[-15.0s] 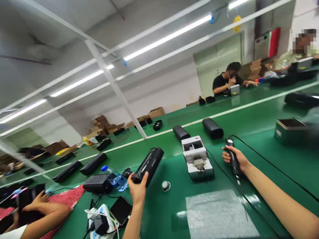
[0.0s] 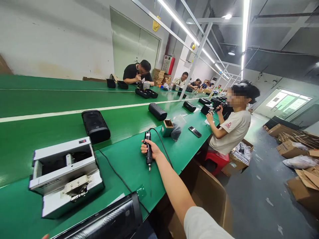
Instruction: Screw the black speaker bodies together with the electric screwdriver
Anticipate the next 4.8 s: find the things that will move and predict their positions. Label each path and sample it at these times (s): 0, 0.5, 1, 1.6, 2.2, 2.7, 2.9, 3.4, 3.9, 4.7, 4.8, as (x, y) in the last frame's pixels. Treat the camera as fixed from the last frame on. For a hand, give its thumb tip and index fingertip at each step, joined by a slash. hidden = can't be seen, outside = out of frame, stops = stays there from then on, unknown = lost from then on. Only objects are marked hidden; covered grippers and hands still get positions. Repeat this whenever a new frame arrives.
black electric screwdriver: (149, 149) (149, 148) (149, 149) (110, 162) (41, 149) (27, 182) hidden hidden outside hidden (5, 166)
right hand: (143, 137)/(139, 139) (143, 138)/(140, 139) (140, 139)/(139, 141) (107, 142)/(99, 144) (4, 155)/(13, 156) (6, 172)/(3, 170) unknown

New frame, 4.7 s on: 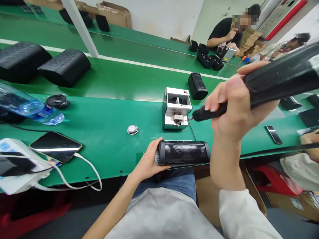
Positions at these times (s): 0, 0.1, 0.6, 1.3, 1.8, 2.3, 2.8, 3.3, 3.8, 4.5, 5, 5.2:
black electric screwdriver: (259, 86) (251, 76) (225, 77) (228, 109) (210, 118) (211, 123) (258, 81) (225, 77) (265, 109) (240, 123) (230, 120) (270, 112)
black speaker body: (183, 153) (183, 153) (182, 153) (183, 153) (179, 155) (178, 157) (182, 153) (183, 154) (183, 154) (180, 154) stops
left hand: (168, 165)/(163, 138) (168, 165)/(163, 138) (169, 166)/(164, 138) (170, 167)/(164, 138) (164, 163)/(160, 140) (163, 161)/(160, 139) (167, 166)/(163, 139) (168, 166)/(163, 139) (168, 165)/(163, 139) (161, 163)/(161, 140) (163, 161)/(161, 140) (164, 167)/(161, 142)
right hand: (222, 70)/(233, 76) (216, 68)/(223, 81) (197, 73)/(202, 81) (211, 97)/(221, 91) (189, 113)/(194, 117) (191, 117)/(194, 120) (223, 75)/(228, 84) (199, 75)/(204, 81) (241, 99)/(256, 97) (213, 119)/(218, 121) (212, 115)/(215, 118) (229, 108)/(241, 101)

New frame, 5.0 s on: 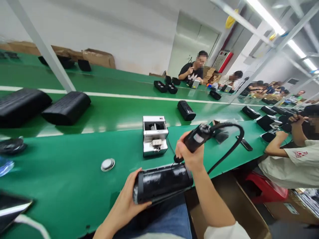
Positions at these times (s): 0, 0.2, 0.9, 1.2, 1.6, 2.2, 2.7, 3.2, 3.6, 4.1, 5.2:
black electric screwdriver: (193, 141) (210, 135) (181, 112) (176, 111) (183, 111) (192, 129) (211, 138) (212, 141) (215, 134) (207, 142) (178, 112)
left hand: (146, 195)/(142, 169) (147, 203)/(141, 172) (146, 205)/(137, 170) (146, 204)/(138, 170) (146, 204)/(138, 170) (147, 204)/(138, 170) (145, 204)/(138, 170) (145, 204)/(138, 172) (142, 207)/(137, 174) (141, 206)/(134, 174) (148, 205)/(140, 168)
right hand: (178, 140)/(183, 141) (186, 133)/(193, 127) (163, 110)/(169, 113) (156, 114)/(162, 112) (162, 111)/(168, 113) (179, 120)/(183, 122) (200, 133)/(207, 129) (208, 132)/(217, 127) (195, 135)/(202, 131) (191, 140)/(196, 141) (160, 114)/(165, 114)

